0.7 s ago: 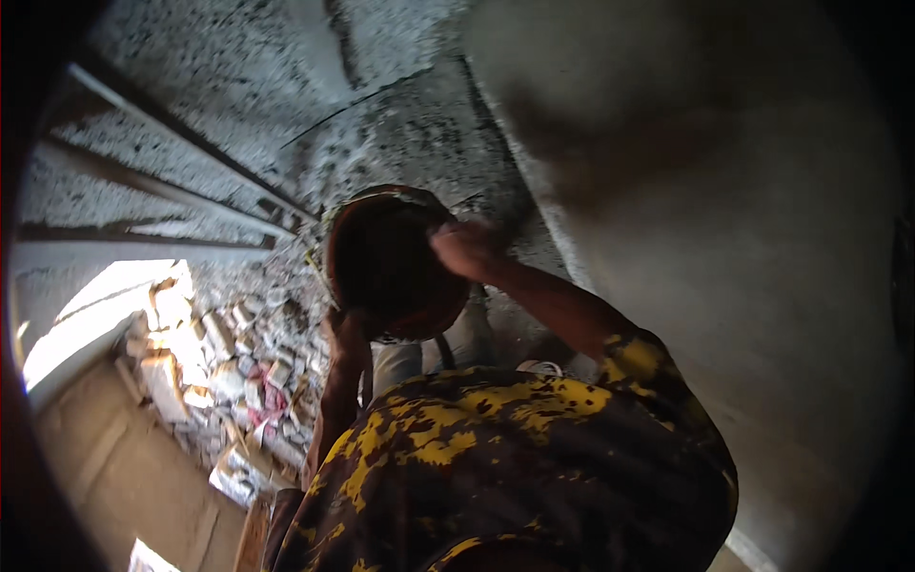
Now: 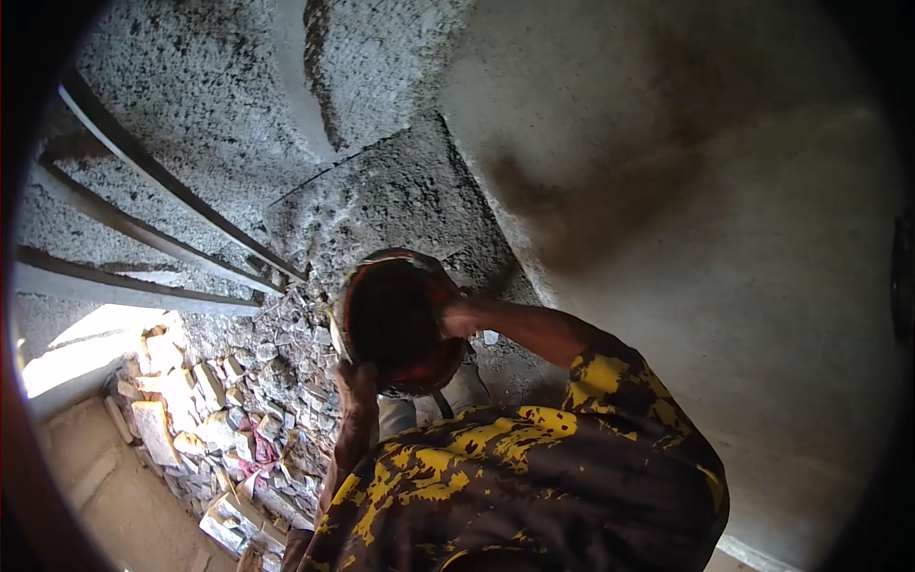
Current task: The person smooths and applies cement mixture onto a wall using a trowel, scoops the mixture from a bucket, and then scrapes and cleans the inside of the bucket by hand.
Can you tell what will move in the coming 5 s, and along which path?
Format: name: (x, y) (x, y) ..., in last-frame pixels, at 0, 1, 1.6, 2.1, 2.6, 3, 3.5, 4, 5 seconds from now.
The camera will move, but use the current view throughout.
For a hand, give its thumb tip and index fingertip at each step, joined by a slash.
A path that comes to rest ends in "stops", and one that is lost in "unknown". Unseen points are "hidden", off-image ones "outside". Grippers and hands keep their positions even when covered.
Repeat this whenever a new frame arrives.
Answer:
round reddish-brown cement bucket: (400, 322) (391, 318) (374, 321) (360, 318) (371, 319) (369, 316) (386, 299) (419, 293) (459, 277)
left hand: (369, 367)/(367, 358) (367, 362)/(364, 353) (347, 369)/(348, 366) (336, 368)/(333, 356) (340, 364)/(339, 350) (342, 366)/(340, 359) (359, 343)/(359, 337) (401, 343)/(395, 335) (439, 328)/(433, 319)
right hand: (435, 332)/(441, 330) (436, 308)/(438, 304) (409, 335)/(415, 334) (390, 337)/(390, 331) (411, 359)/(410, 357) (388, 311)/(392, 310) (437, 299)/(437, 286) (456, 274)/(460, 273) (485, 291)/(484, 285)

